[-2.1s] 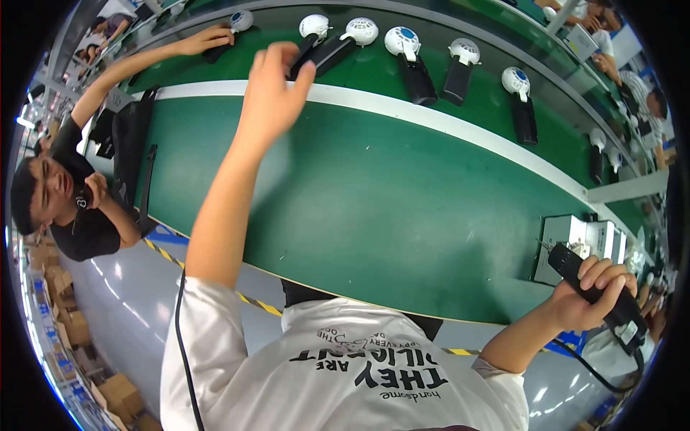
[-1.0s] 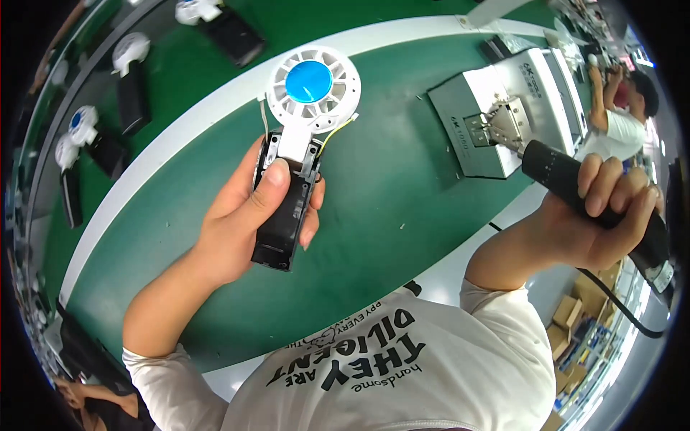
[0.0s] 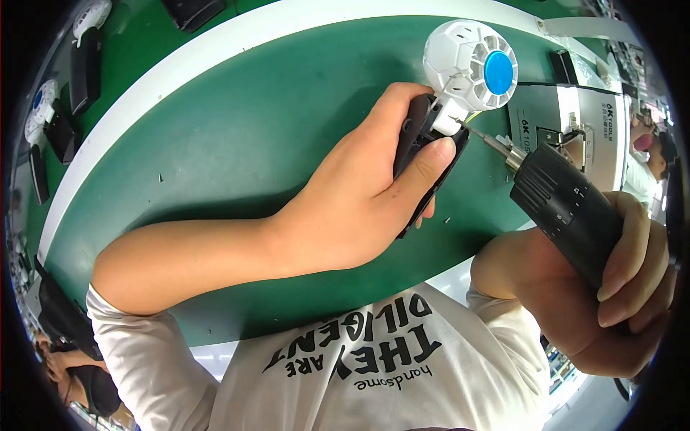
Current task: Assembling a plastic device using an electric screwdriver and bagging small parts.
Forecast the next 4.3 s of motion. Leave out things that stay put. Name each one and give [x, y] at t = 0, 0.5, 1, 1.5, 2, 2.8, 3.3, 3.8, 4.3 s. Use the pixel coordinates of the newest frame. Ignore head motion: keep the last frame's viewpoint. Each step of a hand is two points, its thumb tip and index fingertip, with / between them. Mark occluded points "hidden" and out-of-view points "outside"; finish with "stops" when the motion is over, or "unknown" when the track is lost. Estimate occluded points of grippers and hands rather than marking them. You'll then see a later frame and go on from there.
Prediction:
black electric screwdriver: [588, 242] [572, 218] [611, 277] [613, 231] [589, 209] [577, 215] [639, 218] [574, 223] [561, 206]
handheld fan with white head and black handle: [447, 121] [463, 117] [417, 105] [430, 110] [442, 106] [445, 113] [413, 109] [437, 93] [446, 111]
left hand: [458, 149]/[444, 121] [459, 150]/[448, 120] [445, 131]/[431, 103] [447, 164]/[434, 112] [441, 164]/[432, 112] [438, 171]/[437, 106] [432, 175]/[426, 115] [449, 166]/[428, 106] [437, 174]/[435, 105]

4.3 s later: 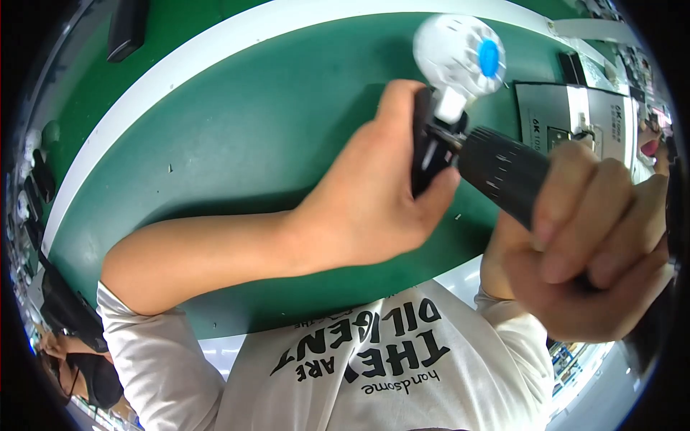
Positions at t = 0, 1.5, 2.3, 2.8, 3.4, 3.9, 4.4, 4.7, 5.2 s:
black electric screwdriver: [566, 215] [562, 238] [629, 220] [608, 186] [565, 205] [539, 215] [626, 190] [588, 205] [554, 206]
handheld fan with white head and black handle: [447, 106] [448, 79] [42, 177] stops
handheld fan with white head and black handle: hidden [122, 24] [89, 22] [427, 120] [453, 103] [455, 103] [451, 107] [458, 105] [455, 100]
left hand: [437, 173]/[434, 101] [454, 155]/[431, 85] [95, 12]/[99, 25] [443, 121]/[429, 109] [457, 129]/[444, 120] [448, 138]/[443, 113] [462, 133]/[451, 110] [462, 129]/[452, 108] [459, 129]/[450, 103]
right hand: [636, 326]/[598, 316] [630, 336]/[620, 323] [660, 256]/[651, 245] [643, 184]/[634, 196] [635, 278]/[615, 276] [613, 328]/[597, 303] [664, 197]/[657, 204] [647, 273]/[623, 269] [627, 274]/[602, 278]

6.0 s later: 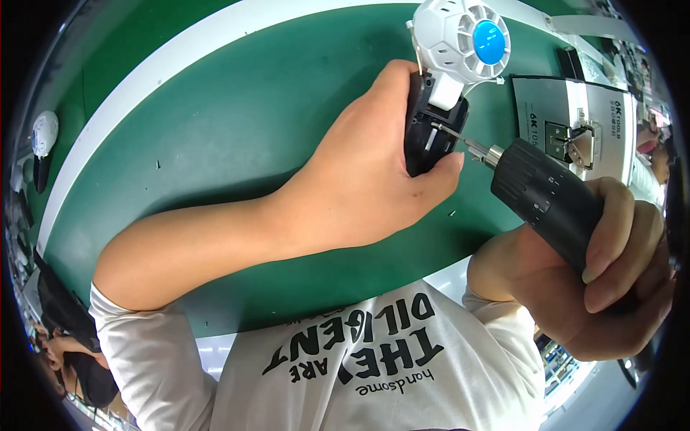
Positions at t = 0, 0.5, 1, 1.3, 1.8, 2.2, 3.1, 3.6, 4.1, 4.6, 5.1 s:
black electric screwdriver: [577, 226] [538, 246] [638, 205] [594, 243] [558, 216] [579, 254] [619, 225] [616, 213] [619, 213] [623, 230] [608, 209]
handheld fan with white head and black handle: [446, 95] [435, 110] [467, 139] [480, 134] [438, 84] outside outside stops
handheld fan with white head and black handle: hidden hidden hidden hidden hidden hidden outside [567, 17] outside outside outside
handheld fan with white head and black handle: hidden hidden hidden hidden hidden hidden [606, 19] [606, 19] [606, 19] [606, 19] outside
left hand: [444, 159]/[435, 97] [439, 168]/[433, 95] [436, 171]/[432, 110] [449, 159]/[440, 107] [456, 162]/[432, 104] [307, 11]/outside outside outside outside outside [567, 20]/[563, 1]
right hand: [656, 299]/[626, 301] [618, 352]/[580, 336] unknown

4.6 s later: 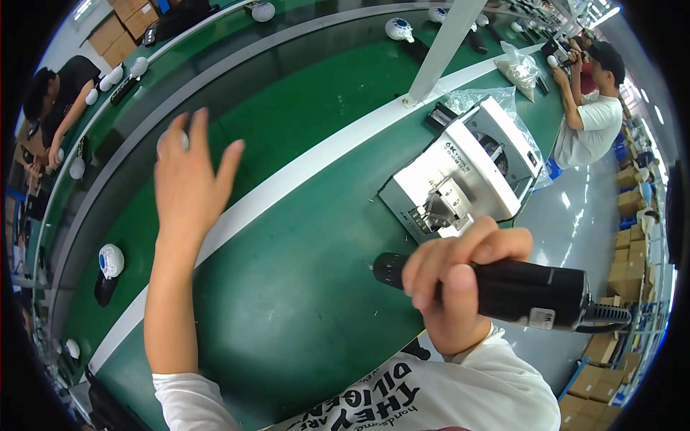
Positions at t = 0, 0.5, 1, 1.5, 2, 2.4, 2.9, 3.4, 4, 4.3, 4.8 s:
black electric screwdriver: [485, 287] [474, 267] [465, 264] [548, 227] [530, 223] [492, 244] [457, 261] [539, 185] [498, 230] [498, 232] [547, 245]
handheld fan with white head and black handle: [409, 40] [395, 39] [372, 43] [341, 209] [377, 223] [392, 213] [396, 217] [390, 231] [393, 213] [395, 211] [382, 221]
left hand: [234, 147]/[206, 111] [418, 62]/[406, 44] [379, 61]/[364, 45] [362, 193]/[342, 189] [394, 228]/[388, 225] [404, 232]/[392, 229] [401, 246]/[392, 229] [404, 239]/[395, 228] [409, 227]/[398, 214] [409, 229]/[399, 218] [400, 225]/[389, 212]
right hand: [449, 272]/[485, 252] [452, 263]/[472, 243] [446, 257]/[466, 236] [593, 196]/[579, 226] [585, 195]/[582, 203] [553, 265]/[549, 272] [512, 275]/[509, 290] [569, 157]/[566, 170] [557, 237]/[552, 260] [560, 232]/[550, 257] [597, 250]/[584, 263]

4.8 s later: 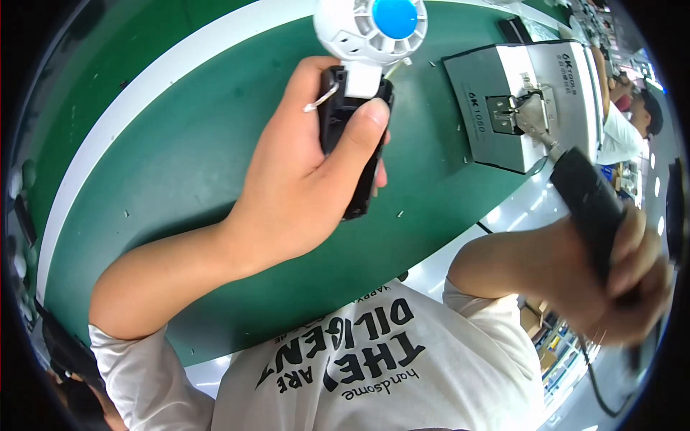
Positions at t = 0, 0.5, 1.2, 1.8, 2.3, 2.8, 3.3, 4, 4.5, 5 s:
black electric screwdriver: [604, 237] [573, 207] [518, 192] [614, 146] [558, 189] [543, 189] [580, 199] [611, 150] [572, 190] [555, 172]
handheld fan with white head and black handle: [363, 95] [362, 73] [383, 83] [373, 85] [391, 57] [363, 44] [73, 79] [70, 69] stops
handheld fan with white head and black handle: hidden hidden hidden hidden hidden hidden hidden outside [440, 87] [455, 81]
left hand: [393, 114]/[373, 91] [390, 139]/[367, 86] [408, 153]/[377, 98] [387, 146]/[371, 91] [405, 131]/[384, 80] [420, 134]/[390, 70] [69, 109]/[62, 74] outside [441, 123]/[418, 110] [440, 144]/[418, 125]

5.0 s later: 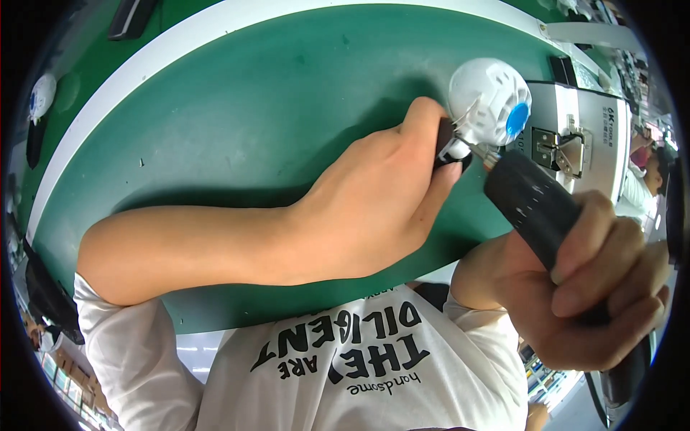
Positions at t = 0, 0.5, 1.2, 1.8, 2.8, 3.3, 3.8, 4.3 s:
black electric screwdriver: [566, 248] [655, 230] [602, 236] [595, 292] [566, 244] [612, 282] [623, 216] [585, 228]
handheld fan with white head and black handle: [477, 121] [486, 107] [463, 117] [441, 108] [457, 106] [446, 96] [445, 89] [455, 87]
left hand: [447, 176]/[427, 151] [469, 152]/[444, 118] [460, 155]/[441, 128] [452, 141]/[428, 113] [458, 168]/[437, 106] [439, 161]/[429, 100] [434, 150]/[420, 92] [450, 156]/[435, 92]

